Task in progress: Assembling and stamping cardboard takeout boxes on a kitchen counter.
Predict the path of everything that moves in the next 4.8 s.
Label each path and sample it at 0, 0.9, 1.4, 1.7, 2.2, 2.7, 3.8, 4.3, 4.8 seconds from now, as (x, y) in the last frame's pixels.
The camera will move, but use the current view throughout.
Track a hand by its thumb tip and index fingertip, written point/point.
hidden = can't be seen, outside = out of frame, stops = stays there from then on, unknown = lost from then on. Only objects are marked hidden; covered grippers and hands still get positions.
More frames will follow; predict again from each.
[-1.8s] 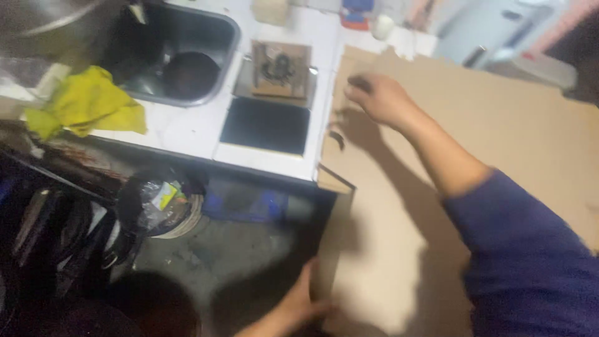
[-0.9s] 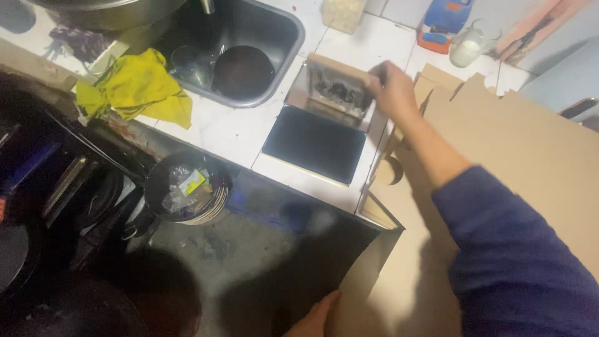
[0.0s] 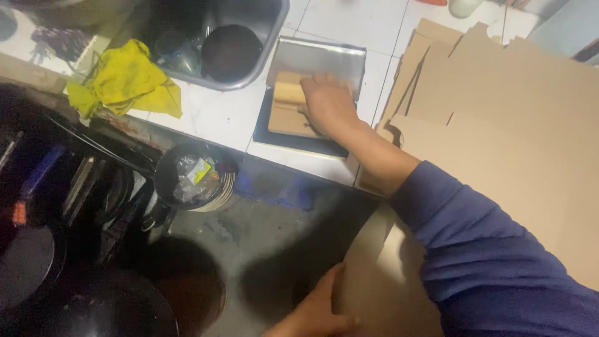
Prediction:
wooden rubber stamp: (304, 106) (369, 74) outside (595, 187) outside outside (582, 196) stops
cardboard takeout box with dragon logo: (412, 239) (432, 230) (461, 225) (456, 228) (456, 230) (458, 232) (458, 237) stops
left hand: (357, 319)/(343, 263) (364, 314)/(348, 258) (386, 305)/(365, 260) (390, 308)/(363, 263) (388, 312)/(361, 263) (389, 313)/(362, 263) (392, 316)/(366, 263) (387, 314)/(362, 262) (387, 315)/(361, 262)
right hand: (300, 112)/(307, 94) (380, 80)/(395, 50) (584, 172)/outside (558, 177)/(574, 140) outside outside (550, 198)/(551, 162) stops

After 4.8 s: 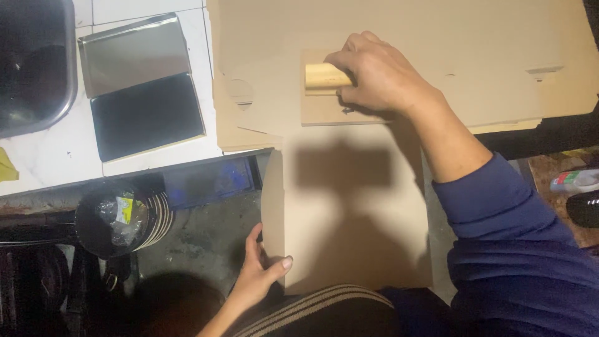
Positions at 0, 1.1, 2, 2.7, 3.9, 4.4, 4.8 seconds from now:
wooden rubber stamp: (344, 86) (351, 82) (360, 83) (361, 82) (439, 12) (595, 30) (550, 25)
left hand: (287, 259)/(260, 224) (384, 79)/(364, 21) (370, 55)/(367, 33) (371, 57)/(364, 37) (303, 183)/(278, 178) (274, 186)/(251, 178) (268, 192)/(248, 185)
right hand: (346, 94)/(332, 62) (339, 92)/(345, 67) (358, 64)/(360, 65) (351, 73)/(353, 70) outside outside (475, 7)/outside

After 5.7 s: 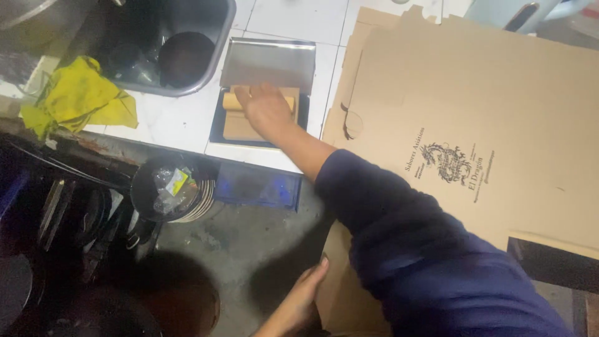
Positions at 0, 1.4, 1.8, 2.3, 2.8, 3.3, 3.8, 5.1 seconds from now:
wooden rubber stamp: (259, 114) (268, 97) stops
cardboard takeout box with dragon logo: (440, 201) (428, 205) (484, 169) (560, 112) outside (476, 101) (467, 130) (480, 129)
left hand: (324, 257)/(337, 264) (368, 251)/(355, 202) (385, 251)/(368, 158) (554, 84)/outside (590, 97)/(521, 29) (429, 51)/(411, 40) (452, 81)/(442, 84) (428, 97)/(420, 60)
right hand: (249, 104)/(238, 85) (487, 305)/(490, 262) (549, 300)/(540, 249) outside (572, 115)/outside outside (591, 126)/(564, 120) outside

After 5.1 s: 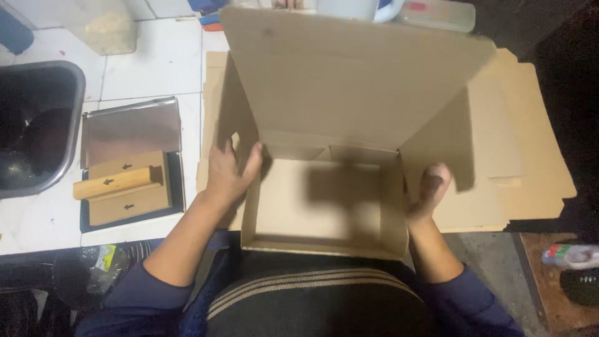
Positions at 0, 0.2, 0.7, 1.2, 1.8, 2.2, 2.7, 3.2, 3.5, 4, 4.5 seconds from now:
cardboard takeout box with dragon logo: (332, 154) (335, 167) (336, 200) (340, 210) (338, 213) (334, 212) (337, 201) (334, 196) (336, 192) (371, 158) (315, 138)
left hand: (259, 151)/(237, 124) (269, 213)/(252, 132) (201, 239)/(248, 163) (238, 251)/(260, 190) (254, 272)/(261, 197) (248, 287)/(258, 211) (266, 258)/(257, 216) (265, 241)/(269, 228) (266, 234)/(256, 207) (268, 260)/(263, 206) (272, 216)/(251, 156)
right hand: (428, 180)/(427, 164) (415, 172)/(420, 159) (409, 225)/(421, 173) (440, 292)/(422, 197) (442, 296)/(423, 200) (411, 290)/(422, 221) (410, 261)/(423, 222) (399, 244)/(405, 231) (404, 233)/(416, 209) (472, 146)/(463, 112) (424, 107)/(408, 74)

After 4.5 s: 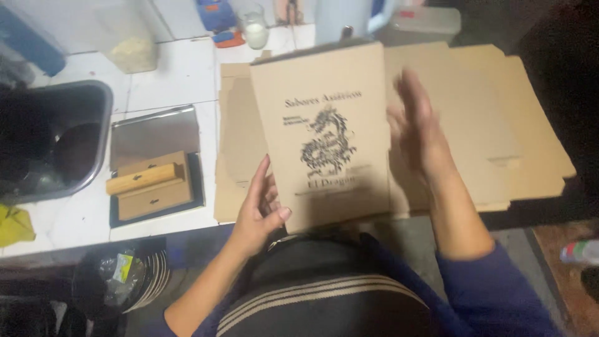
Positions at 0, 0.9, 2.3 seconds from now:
cardboard takeout box with dragon logo: (324, 140) (322, 96) (318, 111)
left hand: (287, 211)/(266, 160) (282, 152)/(275, 117) (281, 171)/(268, 135)
right hand: (420, 108)/(405, 83) (357, 157)/(357, 122) (357, 183)/(364, 140)

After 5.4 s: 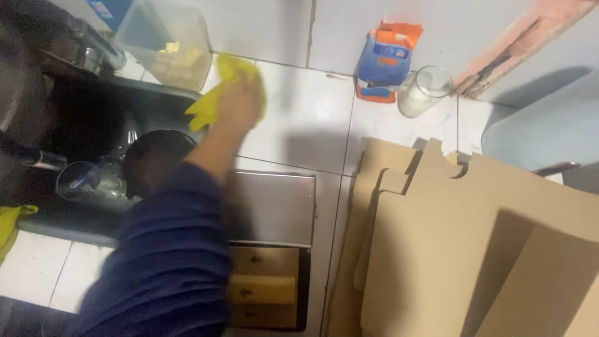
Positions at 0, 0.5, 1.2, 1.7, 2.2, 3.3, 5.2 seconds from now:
cardboard takeout box with dragon logo: hidden hidden (374, 149) (248, 93) (244, 103) (244, 103) hidden
yellow cloth: (229, 89) (286, 123) (62, 258) (54, 260) (54, 260) (54, 260) hidden
flat cardboard box blank: (449, 243) (449, 243) (449, 243) (449, 243) (449, 243) (471, 235) (489, 225)
left hand: (258, 99)/(255, 81) (292, 136)/(292, 123) (55, 279)/(60, 258) (84, 317)/(42, 293) (115, 326)/(54, 303) (365, 256)/(335, 228) (398, 207)/(360, 155)

